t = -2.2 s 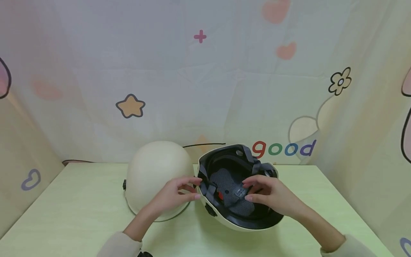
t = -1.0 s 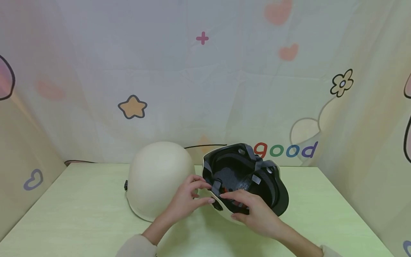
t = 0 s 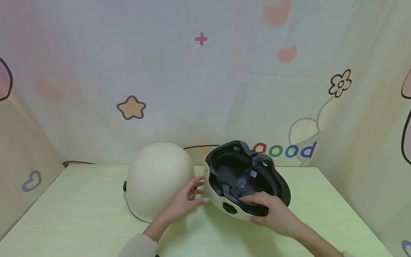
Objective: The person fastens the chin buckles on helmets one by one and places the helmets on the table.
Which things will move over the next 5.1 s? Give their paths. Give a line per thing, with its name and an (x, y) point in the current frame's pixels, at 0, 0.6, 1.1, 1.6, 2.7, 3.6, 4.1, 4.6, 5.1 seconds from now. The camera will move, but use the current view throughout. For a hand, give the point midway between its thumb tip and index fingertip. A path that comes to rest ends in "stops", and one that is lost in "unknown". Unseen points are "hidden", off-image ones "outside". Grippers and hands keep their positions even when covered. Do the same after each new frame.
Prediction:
left hand: (209, 183) (209, 183) (210, 181) (209, 178) (212, 182) (211, 175) (212, 177) (210, 174) (208, 171)
right hand: (243, 205) (249, 202) (254, 184) (262, 169) (265, 172) (270, 161) (272, 161) (275, 162) (269, 168)

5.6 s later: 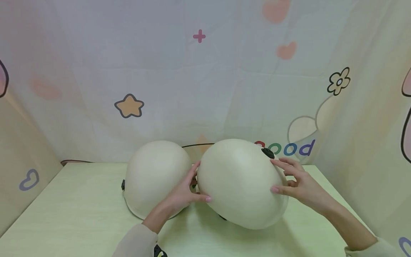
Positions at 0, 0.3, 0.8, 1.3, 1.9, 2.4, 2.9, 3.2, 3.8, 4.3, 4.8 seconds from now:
left hand: (208, 174) (210, 175) (213, 174) (217, 176) (223, 177) (222, 177) (205, 171) (187, 167) (140, 167) (134, 176) (136, 178)
right hand: (269, 171) (270, 175) (272, 179) (271, 183) (273, 186) (273, 186) (275, 174) (265, 172) (240, 173) (217, 179) (201, 182)

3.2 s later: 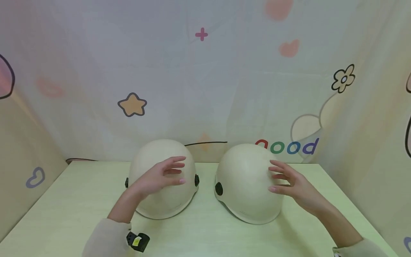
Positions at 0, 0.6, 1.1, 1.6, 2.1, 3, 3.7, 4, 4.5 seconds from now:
left hand: (189, 166) (143, 165) (137, 175) stops
right hand: (267, 170) (243, 172) (219, 177) (204, 181) (199, 181) (197, 180) (200, 176) (202, 174) (203, 172)

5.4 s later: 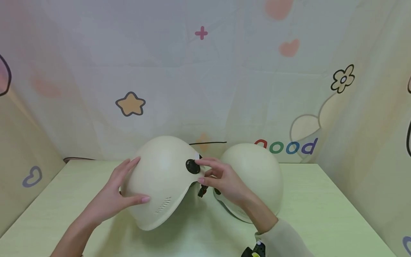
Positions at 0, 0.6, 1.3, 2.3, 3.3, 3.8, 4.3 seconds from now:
left hand: (150, 173) (157, 172) (174, 177) (173, 170) (164, 162) (153, 167) (141, 175)
right hand: (199, 168) (197, 167) (191, 159) (192, 153) (193, 160) (204, 197) (203, 195)

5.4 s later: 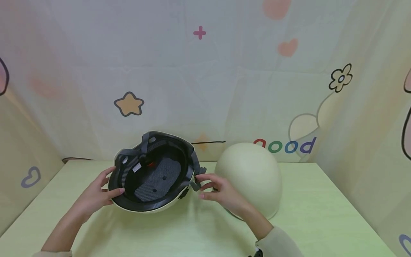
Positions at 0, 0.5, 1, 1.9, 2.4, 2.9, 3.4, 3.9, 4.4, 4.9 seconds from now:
cream helmet: (155, 173) (155, 180) (156, 179) (157, 179) (156, 180) (159, 183) stops
left hand: (128, 175) (129, 181) (130, 184) (130, 173) (132, 175) (136, 177) (138, 179) stops
right hand: (201, 182) (208, 180) (215, 202) (215, 167) (205, 152) (203, 141) (204, 149) (203, 146) (215, 149) (230, 164)

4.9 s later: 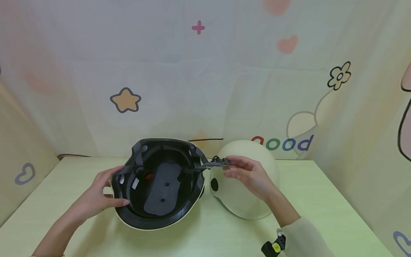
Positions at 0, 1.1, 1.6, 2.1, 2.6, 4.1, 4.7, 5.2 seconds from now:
left hand: (135, 179) (138, 181) (138, 177) (144, 172) (147, 174) (142, 164) (145, 168) (149, 167)
right hand: (228, 162) (198, 164) (192, 171) (193, 171) (195, 172) (200, 164) (188, 162) (184, 167)

